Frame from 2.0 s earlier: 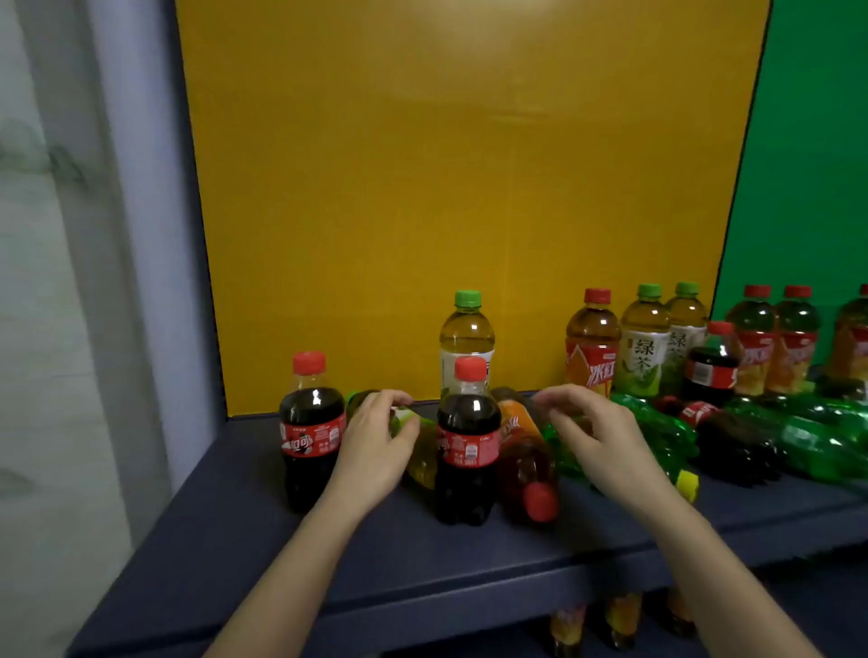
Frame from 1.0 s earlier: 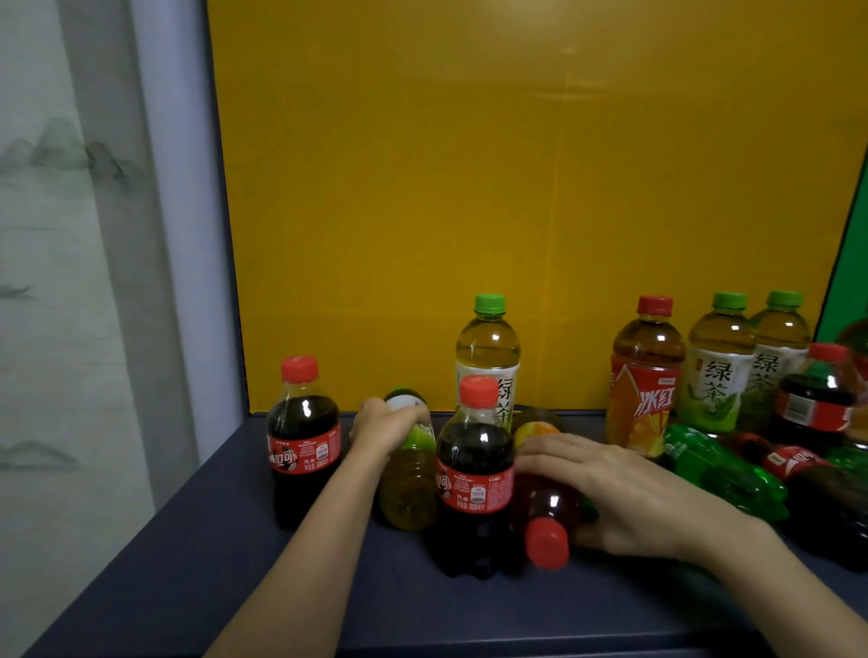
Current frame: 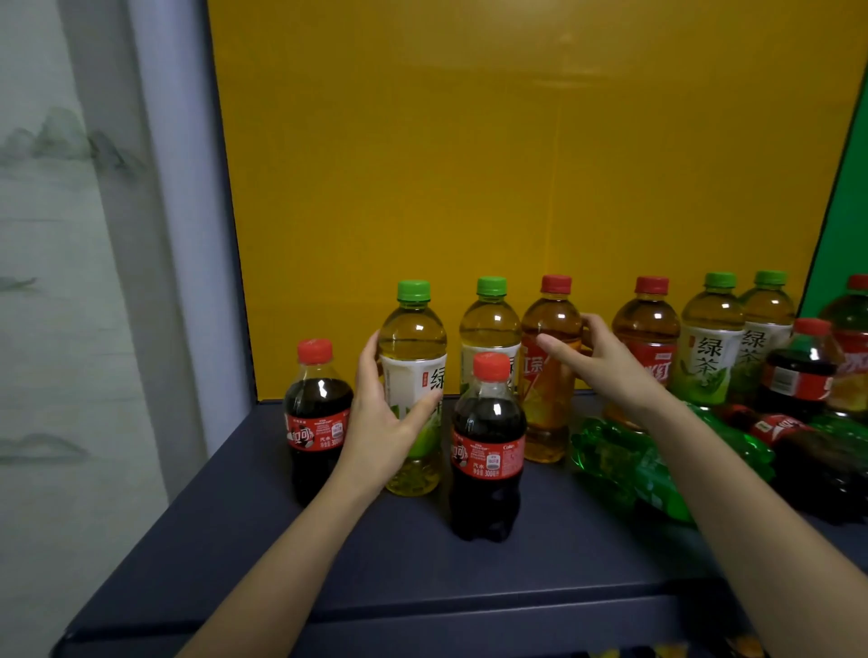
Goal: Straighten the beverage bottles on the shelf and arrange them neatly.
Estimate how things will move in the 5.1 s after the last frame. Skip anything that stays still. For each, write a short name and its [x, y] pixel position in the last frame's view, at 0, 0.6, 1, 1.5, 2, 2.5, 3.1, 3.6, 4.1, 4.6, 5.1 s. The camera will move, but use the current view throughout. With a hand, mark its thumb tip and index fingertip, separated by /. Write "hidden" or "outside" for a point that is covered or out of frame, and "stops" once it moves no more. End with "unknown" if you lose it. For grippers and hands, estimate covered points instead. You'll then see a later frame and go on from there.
green tea bottle: [412, 389] [410, 360] stops
red-label iced tea bottle: [549, 370] [546, 352] stops
small green Sprite bottle: [637, 468] [637, 468] [637, 468] [660, 489] [641, 463] [621, 422] [599, 418] [585, 429] stops
small green Sprite bottle: [726, 441] [726, 441] [726, 441] [696, 448] [688, 433] [733, 409] [734, 422] stops
small Coca-Cola bottle: [800, 459] [800, 459] [800, 459] [800, 459] [800, 459] [800, 459] [800, 459] [800, 459] [787, 471] [806, 460] outside
left hand: [442, 392]/[383, 323] [416, 415]/[416, 375] [690, 480]/[699, 455] [675, 497]/[715, 434] [689, 497]/[692, 415] [724, 427]/[653, 386] [688, 426]/[621, 374] outside [844, 422]/[734, 422] [857, 424]/[766, 417] outside/[852, 367]
right hand: [540, 334]/[555, 315] [660, 369]/[641, 352] [779, 418]/[750, 410] [681, 424]/[688, 398] [673, 425]/[692, 373] [713, 428]/[751, 366] [726, 451]/[759, 378] outside outside outside outside

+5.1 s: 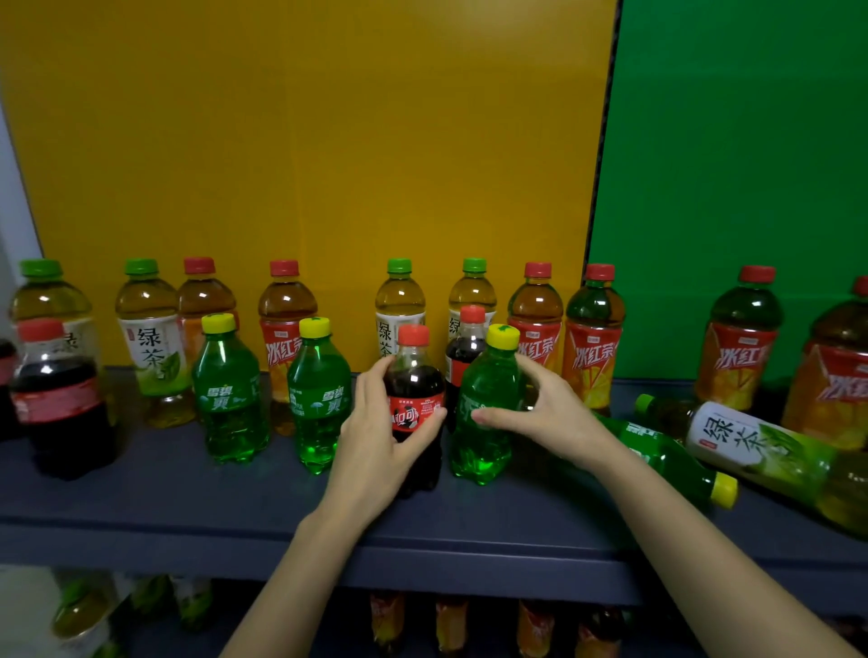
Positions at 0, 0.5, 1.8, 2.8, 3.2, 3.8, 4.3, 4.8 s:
small green Sprite bottle: [488, 404] [480, 405] [455, 409] [455, 409] [455, 409] [455, 409] hidden hidden
small green Sprite bottle: [662, 461] [662, 461] [629, 463] [573, 406] [573, 404] [563, 411] stops
green tea bottle: [762, 450] [762, 450] [720, 431] [764, 397] [761, 395] [748, 395] stops
left hand: [445, 407]/[402, 348] [440, 417]/[387, 345] [643, 494]/[667, 431] [632, 418]/[598, 368] [623, 420]/[575, 364] outside outside outside
right hand: [468, 414]/[478, 360] [467, 414]/[481, 356] [708, 453]/[721, 403] [727, 397]/[762, 357] [750, 408]/[756, 368] outside outside outside

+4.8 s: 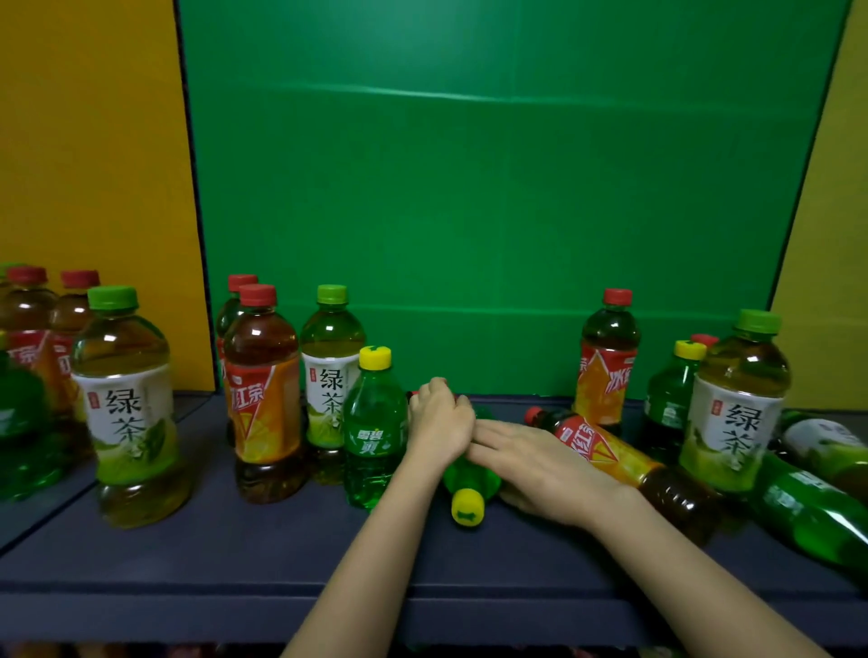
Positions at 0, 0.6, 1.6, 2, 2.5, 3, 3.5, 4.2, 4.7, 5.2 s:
small Coca-Cola bottle: [423, 417] [434, 414] [455, 407] stops
small green Sprite bottle: [471, 475] [518, 437] [515, 417] stops
small Coca-Cola bottle: hidden hidden [373, 406] [404, 404] [400, 395] [407, 366] [406, 376] stops
red-label iced tea bottle: [617, 461] [617, 461] [617, 461] [610, 462] [609, 462] [607, 427] [617, 413] stops
left hand: [459, 390]/[441, 377] [448, 430]/[422, 396] [418, 387]/[429, 379] [404, 409]/[388, 375] [388, 390]/[376, 368] [424, 370]/[387, 359] [429, 377]/[395, 359] [489, 456]/[486, 457] [719, 556]/[702, 547] [815, 560]/[833, 494]
right hand: [505, 489]/[448, 447] [513, 474]/[495, 395] [547, 404]/[542, 376] [574, 449]/[578, 407] [574, 473]/[602, 405] [584, 447]/[618, 399] [575, 436]/[621, 393] [690, 522]/[689, 498] outside outside

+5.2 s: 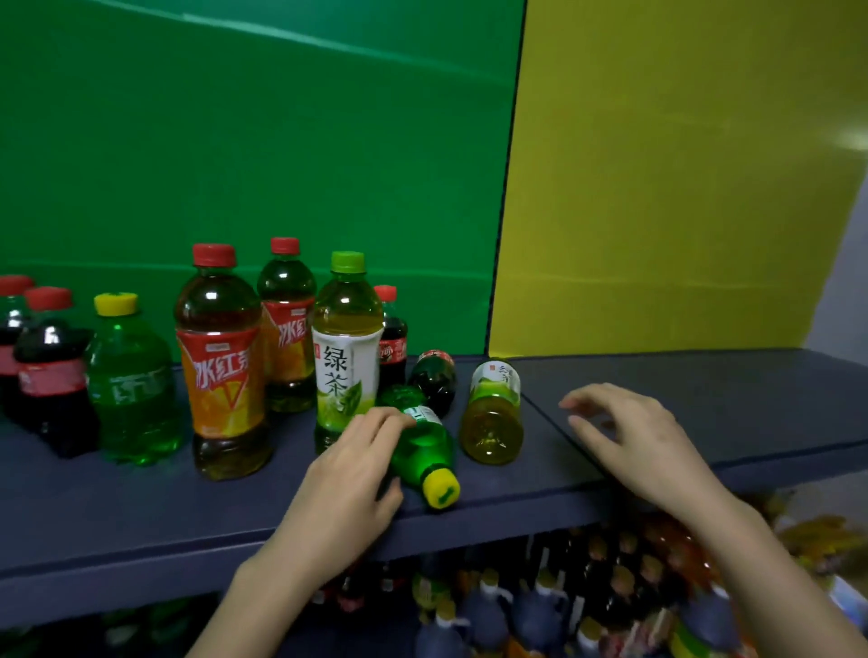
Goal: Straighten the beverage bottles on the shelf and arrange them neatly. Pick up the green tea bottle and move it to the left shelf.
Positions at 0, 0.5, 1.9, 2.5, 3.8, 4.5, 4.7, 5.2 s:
small green Sprite bottle: [422, 445] [432, 447] [433, 368] [434, 366] [434, 366] hidden hidden hidden
small Coca-Cola bottle: [433, 380] [441, 376] [465, 344] [471, 347] hidden hidden hidden hidden
green tea bottle: [494, 410] [494, 410] [494, 410] [499, 413] [508, 365] outside hidden hidden
green tea bottle: [347, 353] [347, 353] [347, 353] [347, 353] [245, 385] hidden hidden hidden
left hand: [395, 485]/[416, 423] [403, 450]/[463, 395] [456, 373]/[410, 330] [436, 416]/[419, 397] [320, 404]/[235, 344] unknown
right hand: [568, 421]/[558, 411] [438, 330]/[447, 333] [433, 371]/[452, 324] [480, 375]/[522, 372] [470, 371]/[498, 308] unknown

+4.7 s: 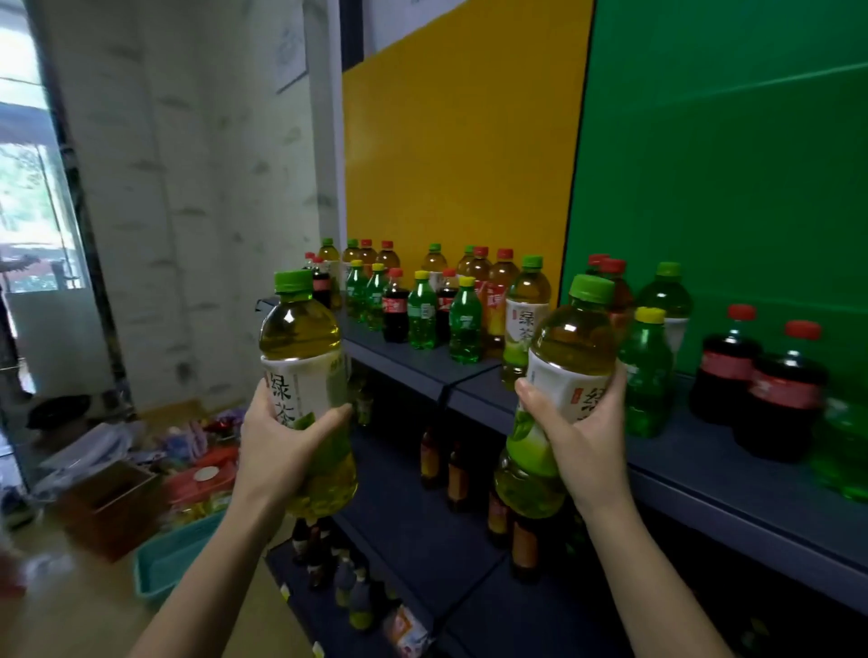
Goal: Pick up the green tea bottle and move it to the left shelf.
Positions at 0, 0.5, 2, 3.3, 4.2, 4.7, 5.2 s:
green tea bottle: [557, 396] [386, 330] [320, 278] [313, 269] [313, 269] [313, 269] hidden
green tea bottle: [306, 393] [248, 336] [319, 278] [303, 267] [303, 267] [303, 267] hidden
small Coca-Cola bottle: [309, 263] [309, 263] [309, 263] [300, 273] [280, 274] [274, 266] [299, 305]
small Coca-Cola bottle: [320, 282] [320, 282] [320, 282] [314, 282] [299, 281] [279, 294] [253, 367]
left hand: [362, 410]/[320, 378] [276, 347]/[260, 326] [327, 287]/[325, 275] [303, 280]/[298, 265] [286, 280]/[292, 269] [265, 273]/[288, 263] [289, 317]/[312, 303]
right hand: [515, 387]/[572, 332] [361, 324]/[402, 294] [311, 281]/[344, 271] [296, 285]/[310, 268] [280, 281]/[294, 272] [272, 293]/[279, 282] [255, 350]/[269, 347]

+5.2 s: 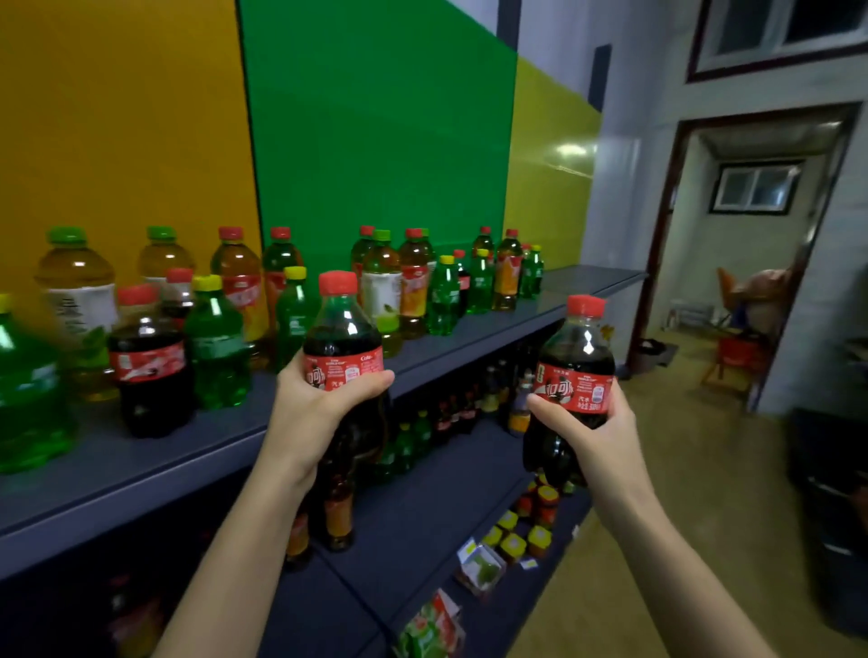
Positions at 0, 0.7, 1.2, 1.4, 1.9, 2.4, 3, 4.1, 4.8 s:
small Coca-Cola bottle: [346, 369] [528, 300] [506, 287] [496, 283] [477, 288] stops
small Coca-Cola bottle: [571, 389] [626, 310] [568, 284] [541, 277] [502, 285] stops
left hand: [398, 381]/[366, 348] [555, 304]/[533, 290] [522, 287]/[506, 275] [515, 283]/[492, 273] [489, 285]/[468, 279] [490, 296]/[469, 283] [430, 318]/[433, 314] [414, 296]/[374, 286] [403, 301]/[370, 289]
right hand: [528, 398]/[555, 363] [603, 313]/[620, 292] [558, 286]/[561, 273] [536, 280]/[534, 267] [507, 287]/[496, 273] [505, 288]/[503, 268] [479, 296]/[483, 279] [413, 287]/[414, 262] [420, 279]/[443, 254]

